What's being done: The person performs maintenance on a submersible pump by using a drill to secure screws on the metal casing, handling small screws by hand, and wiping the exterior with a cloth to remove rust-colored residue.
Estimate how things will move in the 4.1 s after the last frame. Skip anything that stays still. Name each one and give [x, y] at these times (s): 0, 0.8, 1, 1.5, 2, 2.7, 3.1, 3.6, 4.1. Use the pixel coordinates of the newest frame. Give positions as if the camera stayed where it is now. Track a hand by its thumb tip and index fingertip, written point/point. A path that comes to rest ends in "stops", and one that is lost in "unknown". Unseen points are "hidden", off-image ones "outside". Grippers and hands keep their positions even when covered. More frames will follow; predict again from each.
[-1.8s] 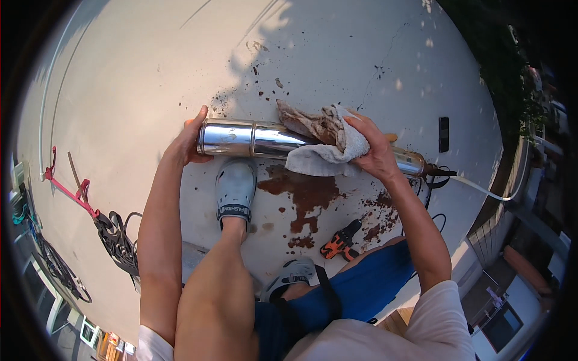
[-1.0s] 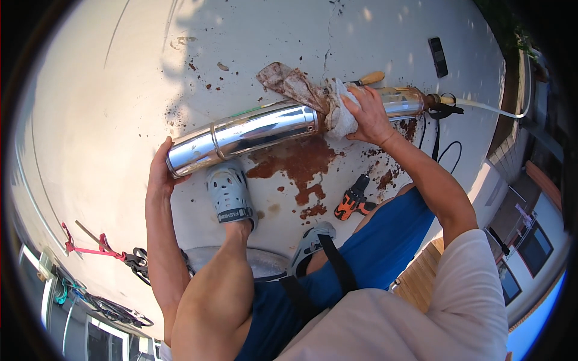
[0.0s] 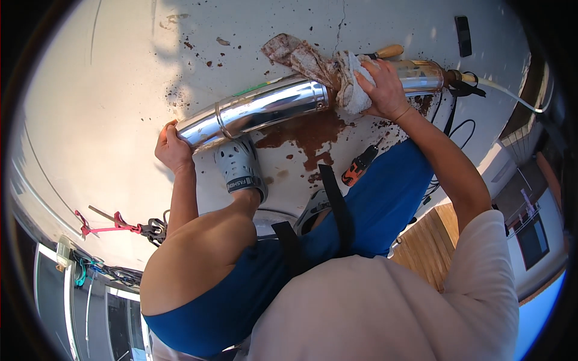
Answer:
stainless steel submersible pump: [318, 96] [302, 85] [300, 86] [308, 87] [304, 78] [292, 78] [307, 77] [301, 72] [301, 74]
rust-stained white cloth: [329, 74] [311, 59] [310, 59] [319, 63] [319, 57] [307, 55] [307, 44] [318, 51] [320, 48]
left hand: [170, 130]/[175, 123] [203, 154]/[186, 117] [204, 154]/[184, 119] [202, 149]/[184, 115] [195, 150]/[179, 111] [188, 142]/[183, 102] stops
right hand: [360, 110]/[349, 74] [347, 98]/[340, 66] [346, 97]/[340, 67] [352, 99]/[345, 66] [351, 87]/[343, 51] [321, 88]/[314, 61] [329, 61]/[333, 38] [330, 87]/[322, 55] [325, 85]/[324, 56]

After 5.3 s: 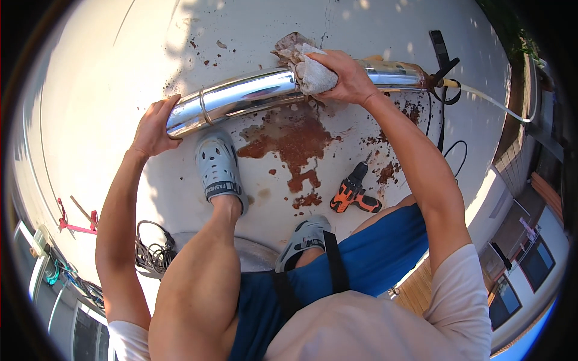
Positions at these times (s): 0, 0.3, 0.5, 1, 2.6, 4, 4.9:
stainless steel submersible pump: [289, 86] [296, 82] [295, 79] [274, 73] [278, 70] [295, 82] [295, 96]
rust-stained white cloth: [307, 66] [309, 55] [391, 59] [345, 136] [189, 146] [357, 244] [360, 221]
scraper with wooden handle: [372, 59] [372, 59] [372, 59] [372, 59] [372, 59] [372, 59] [348, 66]
left hand: [176, 138]/[180, 96] [174, 139]/[177, 95] [173, 139]/[174, 95] [167, 140]/[166, 94] [167, 142]/[162, 96] [174, 143]/[174, 99] [175, 145]/[173, 109]
right hand: [317, 90]/[307, 57] [319, 67]/[326, 42] [436, 81]/[427, 64] [398, 162]/[390, 142] [358, 140]/[360, 129] [366, 240]/[361, 233] [358, 63]/[354, 60]

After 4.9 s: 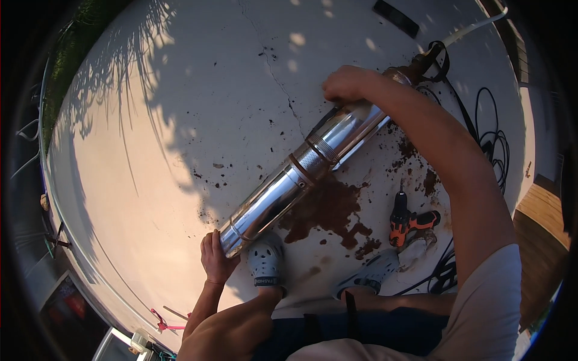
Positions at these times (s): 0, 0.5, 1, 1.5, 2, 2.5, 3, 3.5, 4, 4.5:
stainless steel submersible pump: [309, 162] [298, 150] [284, 145] [284, 148] [284, 145] [288, 143] [284, 141] [287, 142] [286, 140] [292, 141]
scraper with wooden handle: [332, 108] [314, 55] [325, 208] [318, 187] [321, 188] [324, 197] [318, 184] [296, 182] [319, 177] [326, 178]
left hand: [234, 252]/[216, 231] [230, 253]/[211, 221] stops
right hand: [338, 98]/[334, 97] [338, 77]/[339, 66] [334, 229]/[334, 205] [327, 216]/[329, 189] [331, 218]/[331, 192] [333, 220]/[331, 197] [331, 206]/[330, 184] [314, 199]/[310, 179] [333, 204]/[328, 181] [345, 200]/[336, 185]

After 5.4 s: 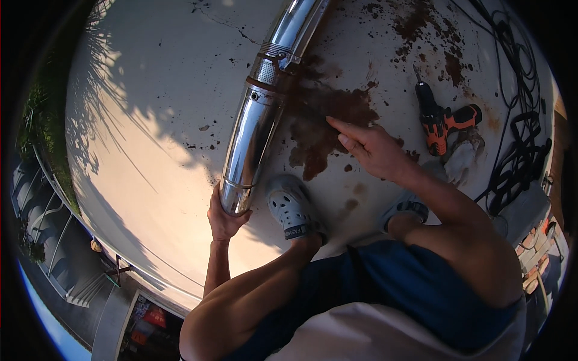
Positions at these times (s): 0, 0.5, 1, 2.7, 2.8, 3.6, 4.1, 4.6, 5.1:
stainless steel submersible pump: [271, 73] [259, 79] [260, 76] [239, 93] [227, 92] [222, 96] [209, 95] [217, 90] [216, 90]
scraper with wooden handle: [316, 117] [318, 104] [322, 100] [275, 124] [265, 126] [277, 114] [285, 104] [281, 109] [287, 106]
left hand: [250, 213]/[219, 183] [246, 213]/[214, 184] [248, 212]/[215, 182] [244, 216]/[213, 190] [243, 217]/[211, 191] [238, 219]/[210, 189] [241, 218]/[216, 187] stops
right hand: [340, 140]/[330, 120] [339, 128]/[333, 106] [338, 127]/[334, 110] [275, 171]/[288, 136] [268, 175]/[280, 139] [277, 162]/[290, 125] [291, 145]/[303, 116] [285, 146]/[293, 119] [290, 141]/[295, 116]

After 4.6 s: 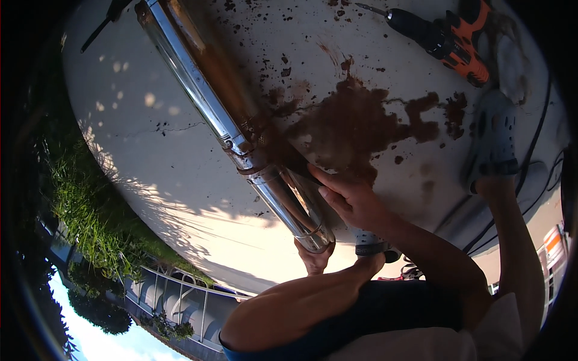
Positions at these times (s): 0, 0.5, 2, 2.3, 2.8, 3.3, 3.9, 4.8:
stainless steel submersible pump: [247, 155] [248, 155] [256, 152] [254, 157] [250, 165] [252, 164] [281, 124] [284, 117]
scraper with wooden handle: [292, 160] [294, 154] [304, 164] [300, 167] [306, 160] [300, 161] [285, 132] [284, 127]
right hand: [320, 187]/[308, 161] [320, 182]/[308, 156] [337, 197]/[325, 170] [335, 198]/[321, 173] [322, 182]/[310, 165] [330, 188]/[317, 164] [335, 123]/[280, 116] [320, 124]/[278, 108]

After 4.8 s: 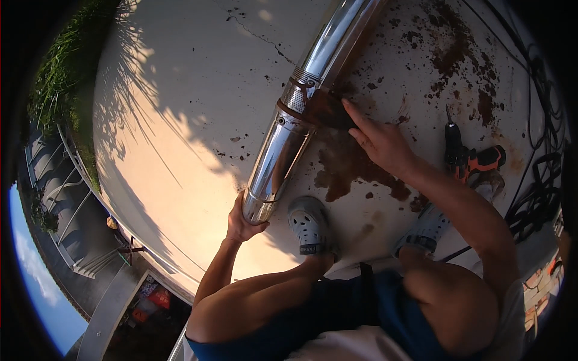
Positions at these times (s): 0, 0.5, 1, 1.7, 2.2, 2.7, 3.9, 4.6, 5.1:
stainless steel submersible pump: [301, 101] [294, 107] [288, 111] [292, 112] [290, 110] [287, 111] [327, 100] [325, 97] [319, 96]
scraper with wooden handle: [332, 111] [344, 109] [330, 118] [341, 108] [333, 115] [329, 109] [355, 126] [360, 114] [345, 119]
right hand: [354, 132]/[346, 98] [366, 128]/[359, 95] [356, 139]/[341, 107] [358, 127]/[355, 94] [353, 138]/[346, 105] [375, 131]/[341, 108] [365, 151]/[366, 120] [367, 141]/[367, 107] [364, 140]/[356, 106]

